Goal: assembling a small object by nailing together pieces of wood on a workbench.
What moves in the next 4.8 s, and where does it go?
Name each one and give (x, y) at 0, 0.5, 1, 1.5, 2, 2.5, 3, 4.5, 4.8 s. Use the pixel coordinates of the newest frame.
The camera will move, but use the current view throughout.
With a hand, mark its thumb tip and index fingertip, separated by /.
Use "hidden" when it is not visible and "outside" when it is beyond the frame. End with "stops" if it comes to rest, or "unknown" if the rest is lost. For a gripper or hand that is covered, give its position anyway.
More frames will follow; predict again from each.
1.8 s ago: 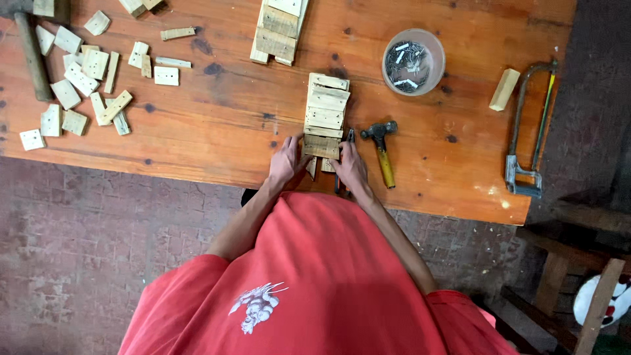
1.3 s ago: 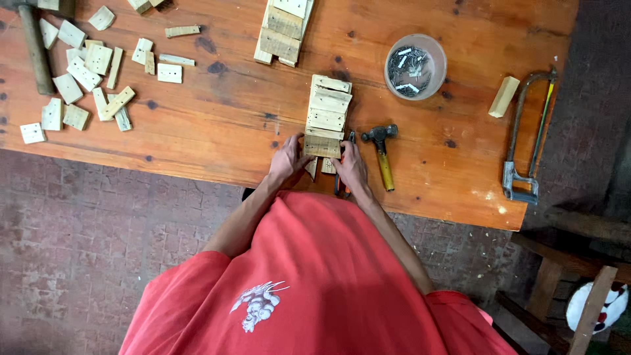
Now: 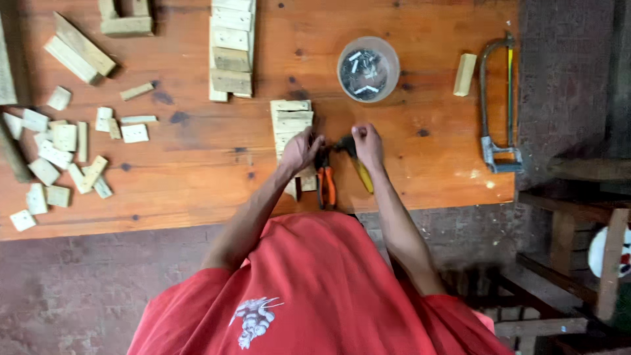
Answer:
small metal nail: hidden hidden hidden hidden hidden (356, 110) (321, 149) (313, 166) (314, 166)
left hand: (323, 136)/(315, 136) (356, 111)/(349, 115) (353, 103)/(348, 109) (355, 108)/(349, 116) (347, 111)/(344, 119) (344, 119)/(344, 119) (317, 152)/(318, 150) (309, 170)/(309, 167) (310, 171)/(309, 167)
right hand: (353, 125)/(357, 124) (370, 92)/(369, 95) (366, 93)/(367, 93) (364, 96)/(366, 95) (360, 96)/(362, 96) (359, 105)/(356, 100) (323, 146)/(320, 140) (315, 168)/(315, 165) (316, 169)/(316, 165)

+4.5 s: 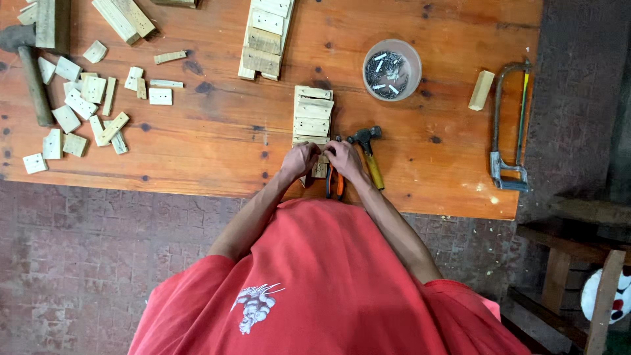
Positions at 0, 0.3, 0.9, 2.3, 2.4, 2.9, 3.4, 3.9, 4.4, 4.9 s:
yellow-handled ball-peen hammer: (370, 154) (370, 154) (370, 154) (343, 171) (343, 170) (340, 172) (341, 169) (341, 166) (335, 172) (338, 171)
right hand: (324, 152)/(324, 148) (325, 152)/(325, 148) (325, 154)/(328, 151) (340, 156)/(336, 169) (340, 155)/(336, 169) (340, 159)/(336, 172) (341, 157)/(335, 172) (343, 153)/(337, 168) (333, 158)/(334, 171) (332, 155)/(332, 165)

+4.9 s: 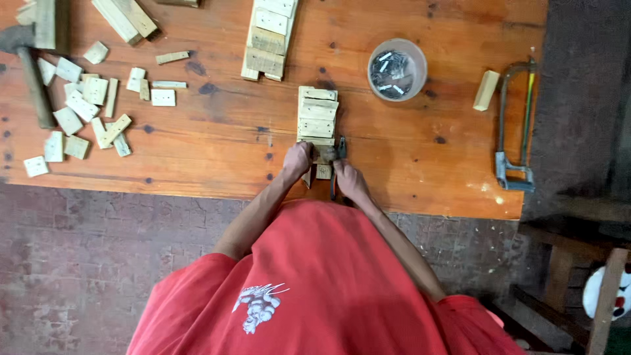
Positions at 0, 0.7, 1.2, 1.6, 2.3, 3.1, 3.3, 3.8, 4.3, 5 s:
yellow-handled ball-peen hammer: (340, 171) (346, 163) (344, 164) (361, 168) (372, 152) stops
left hand: (308, 154)/(311, 154) (311, 154)/(310, 152) (309, 154)/(309, 154) (308, 158)/(306, 153) (320, 151)/(311, 151) (315, 152)/(311, 151) (306, 152)/(303, 151) (305, 141)/(305, 140) (360, 122)/(359, 122) (374, 92)/(373, 96)
right hand: (335, 155)/(334, 164) (341, 150)/(338, 164) (342, 153)/(338, 167) (356, 156)/(351, 169) (362, 150)/(372, 145) (360, 157)/(373, 148) (359, 160)/(373, 151) (355, 153)/(357, 153) (378, 125)/(380, 128) (398, 78)/(402, 76)

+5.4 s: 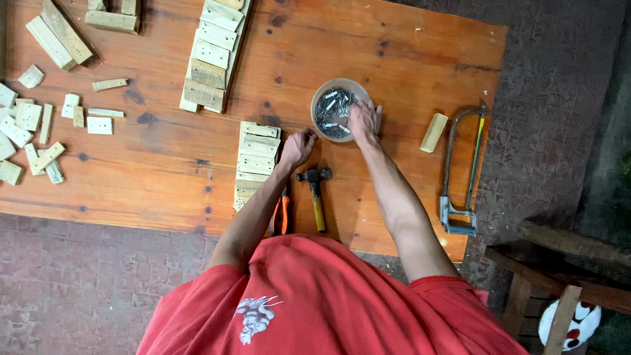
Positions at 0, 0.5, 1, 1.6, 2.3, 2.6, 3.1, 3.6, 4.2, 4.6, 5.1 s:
yellow-handled ball-peen hammer: (317, 195) (317, 195) (317, 195) (317, 195) (313, 196) (313, 195) (315, 194) (316, 194) (317, 194) (317, 194) (302, 202)
small metal nail: hidden hidden (317, 137) (270, 169) (234, 187) (233, 191) (233, 189) (233, 189) (235, 189) hidden hidden
left hand: (315, 136)/(315, 137) (311, 141)/(312, 142) (309, 138)/(311, 139) (267, 170)/(269, 165) (235, 192)/(238, 188) (230, 196)/(232, 191) (233, 192)/(234, 190) (231, 192)/(232, 190) (233, 193)/(234, 190) stops
right hand: (349, 116)/(351, 114) (351, 118)/(352, 116) (320, 132)/(319, 128) (269, 171)/(267, 171) (302, 193)/(306, 192) (308, 197)/(317, 197) (307, 197)/(320, 195) (305, 198)/(321, 195) (308, 198)/(321, 194) (309, 198)/(322, 193) (292, 197)/(301, 199)

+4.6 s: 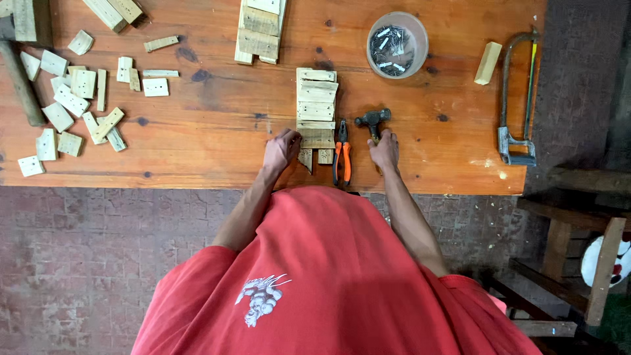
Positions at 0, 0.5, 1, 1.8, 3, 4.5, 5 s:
yellow-handled ball-peen hammer: (376, 138) (368, 140) (322, 154) (324, 154) (313, 146) (319, 143) (317, 152)
left hand: (299, 141)/(300, 139) (301, 143)/(301, 141) (300, 142)/(300, 140) (301, 142)/(300, 140) (307, 144)/(296, 126) (308, 147)/(298, 118) (307, 145)/(299, 117)
right hand: (369, 141)/(382, 135) (363, 133)/(367, 138) (323, 144)/(321, 153) (324, 146)/(321, 151) (310, 138)/(314, 150) (320, 135)/(317, 142) (314, 139)/(315, 149)

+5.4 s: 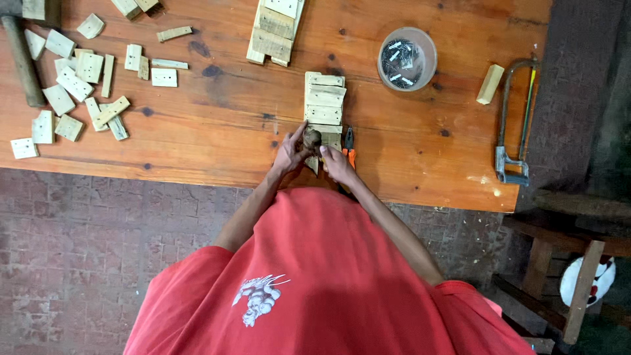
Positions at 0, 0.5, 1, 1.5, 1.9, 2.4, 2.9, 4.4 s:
yellow-handled ball-peen hammer: (324, 155) (368, 141) (378, 141) stops
pale wooden piece with holes: (74, 85) (74, 85) (74, 85) (74, 85) (74, 85) (74, 85) (74, 85) (48, 96)
left hand: (313, 153)/(306, 122) (310, 143)/(303, 122) (308, 140)/(303, 126) (310, 138)/(303, 132) (312, 136)/(302, 132) (307, 134)/(301, 132) (256, 132)/(257, 132) (68, 108)/(55, 104)
right hand: (323, 146)/(320, 151) (357, 147)/(367, 142) (374, 145)/(385, 136) (373, 147)/(385, 134) (373, 150)/(386, 136) (364, 144)/(372, 137) (279, 137)/(282, 134) (52, 111)/(65, 93)

